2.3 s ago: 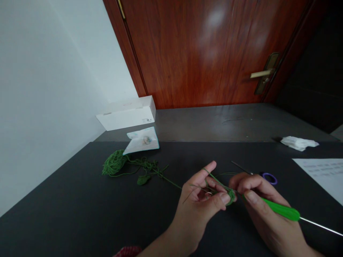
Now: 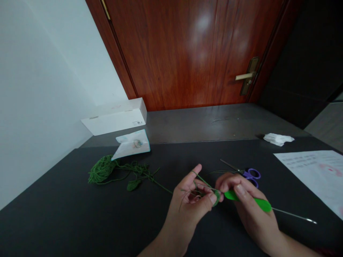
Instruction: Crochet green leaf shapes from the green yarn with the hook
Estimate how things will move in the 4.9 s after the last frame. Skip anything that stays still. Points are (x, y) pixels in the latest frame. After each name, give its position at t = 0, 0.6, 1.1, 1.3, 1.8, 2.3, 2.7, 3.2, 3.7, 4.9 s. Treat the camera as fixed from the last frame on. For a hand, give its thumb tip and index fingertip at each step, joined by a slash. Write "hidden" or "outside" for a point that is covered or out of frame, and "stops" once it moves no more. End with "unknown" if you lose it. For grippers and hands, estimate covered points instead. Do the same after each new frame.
green-handled crochet hook: (249, 201) (250, 206) (249, 206) (249, 206) (256, 219) (235, 228) (248, 212) (245, 191) (237, 184) (253, 182)
green crochet leaf with pink stitch marker: (215, 197) (214, 196) (214, 196) (214, 196) (211, 196) (213, 196) (211, 198) (217, 199) (223, 209) (223, 212)
left hand: (218, 193)/(201, 166) (217, 192)/(200, 165) (216, 192)/(200, 165) (217, 193)/(200, 165) (212, 191)/(197, 165) (215, 194)/(210, 174) (213, 191)/(200, 165) (220, 197)/(207, 171) (229, 210)/(218, 180) (224, 209)/(223, 187)
right hand: (235, 185)/(224, 194) (234, 191)/(224, 196) (234, 192)/(224, 198) (234, 192)/(223, 198) (233, 203)/(223, 208) (220, 215)/(212, 214) (225, 199)/(218, 206) (238, 176)/(223, 189) (225, 165)/(232, 190) (240, 162)/(244, 195)

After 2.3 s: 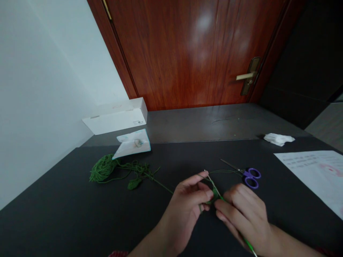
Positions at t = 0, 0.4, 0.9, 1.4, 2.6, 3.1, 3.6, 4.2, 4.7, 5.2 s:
green-handled crochet hook: (236, 227) (249, 211) (245, 190) (238, 184) (254, 181) stops
green crochet leaf with pink stitch marker: (214, 195) (212, 197) (218, 198) (224, 207) (223, 211) (222, 208) (222, 208) (222, 207) stops
left hand: (216, 193)/(211, 173) (214, 190)/(200, 165) (221, 196)/(208, 171) (229, 209)/(219, 179) (225, 207)/(224, 186) (224, 200)/(221, 182) (224, 199)/(221, 180) (222, 196)/(219, 178) stops
right hand: (220, 214)/(213, 213) (225, 198)/(218, 205) (238, 175)/(224, 188) (226, 164)/(232, 189) (240, 161)/(245, 194) (239, 161)/(245, 194) (240, 162)/(245, 194) (241, 162)/(246, 195) stops

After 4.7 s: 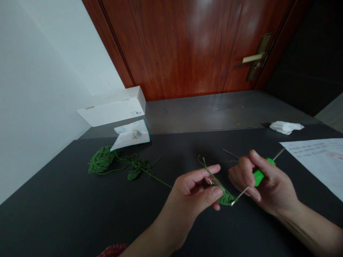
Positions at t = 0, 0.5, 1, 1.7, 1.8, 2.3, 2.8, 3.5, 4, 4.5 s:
green-handled crochet hook: (263, 173) (262, 173) (262, 173) (265, 172) (266, 172) (268, 173) (270, 174) (280, 184) (293, 205) hidden
green crochet leaf with pink stitch marker: (225, 198) (225, 198) (225, 198) (223, 192) (223, 193) (222, 189) (221, 187) (219, 185) (217, 183) (213, 180)
left hand: (226, 189)/(222, 168) (226, 190)/(222, 167) (226, 189)/(222, 167) (223, 185)/(219, 163) (222, 185)/(217, 162) (222, 184)/(216, 162) (222, 183)/(214, 158) (219, 181)/(210, 157) (217, 179)/(209, 157) (215, 178)/(207, 157)
right hand: (248, 151)/(254, 186) (250, 151)/(253, 187) (248, 151)/(252, 185) (258, 152)/(254, 182) (258, 151)/(253, 182) (257, 151)/(255, 183) (262, 152)/(255, 182) (275, 164)/(254, 187) (293, 188)/(257, 202) unknown

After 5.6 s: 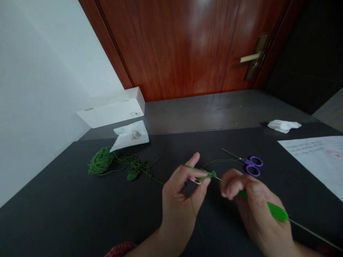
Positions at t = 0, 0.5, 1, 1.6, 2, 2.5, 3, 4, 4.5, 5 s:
green-handled crochet hook: (261, 204) (246, 226) (257, 219) (258, 219) (257, 222) (264, 221) (267, 174) (249, 186) (238, 224) (269, 226)
green crochet leaf with pink stitch marker: (207, 176) (209, 180) (212, 183) (209, 180) (210, 184) (210, 185) (213, 194) (201, 174) (207, 187) (211, 198)
left hand: (208, 181)/(210, 178) (207, 175)/(198, 153) (210, 177)/(205, 153) (209, 178)/(204, 151) (209, 182)/(207, 154) (211, 182)/(207, 157) (217, 194)/(218, 164) (208, 176)/(198, 150) (221, 196)/(215, 164) (224, 209)/(222, 180)
right hand: (253, 189)/(229, 200) (237, 234)/(216, 215) (242, 254)/(223, 213) (244, 247)/(221, 208) (236, 251)/(221, 214) (270, 253)/(228, 217) (247, 154)/(246, 189) (246, 169)/(227, 187) (213, 227)/(217, 218) outside/(242, 237)

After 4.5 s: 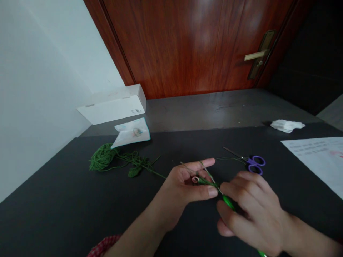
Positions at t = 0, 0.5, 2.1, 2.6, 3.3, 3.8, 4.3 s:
green-handled crochet hook: (241, 222) (276, 225) (301, 242) (302, 244) (303, 237) (299, 242) (307, 225)
green crochet leaf with pink stitch marker: (211, 185) (214, 196) (220, 227) (219, 227) (220, 229) (217, 225) (217, 221)
left hand: (225, 194)/(219, 162) (229, 207)/(225, 178) (225, 245)/(241, 216) (221, 243)/(237, 216) (223, 249)/(225, 227) (218, 241)/(222, 224) (221, 237)/(230, 219)
right hand: (216, 224)/(220, 216) outside/(247, 235) outside (319, 246)/(274, 252) (311, 229)/(279, 252) outside (293, 210)/(265, 243)

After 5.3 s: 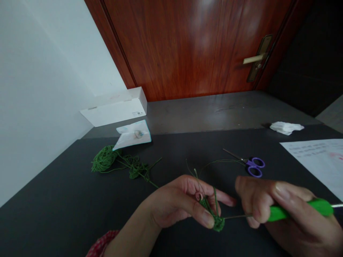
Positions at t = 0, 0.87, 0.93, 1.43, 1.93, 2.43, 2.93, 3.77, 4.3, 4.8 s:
green-handled crochet hook: (295, 211) (267, 215) (264, 222) (261, 228) (292, 221) (298, 236) (296, 237) (270, 200) (252, 219) (298, 232)
green crochet leaf with pink stitch marker: (215, 219) (205, 177) (206, 178) (216, 193) (219, 200) (218, 205) (217, 209) (212, 181) (222, 194) (219, 199)
left hand: (219, 232)/(231, 213) (219, 181)/(216, 181) (220, 183)/(216, 183) (227, 196)/(221, 167) (226, 207)/(228, 178) (222, 212)/(231, 189) (220, 213)/(232, 190) (221, 184)/(216, 184) (231, 198)/(224, 168) (228, 205)/(229, 179)
right hand: (276, 189)/(261, 225) (248, 201)/(229, 205) (237, 207)/(224, 207) (270, 251)/(236, 217) (305, 227)/(267, 227) (303, 253)/(266, 242) (311, 256)/(276, 255) (261, 185)/(239, 196) (236, 248)/(225, 219) (309, 244)/(264, 231)

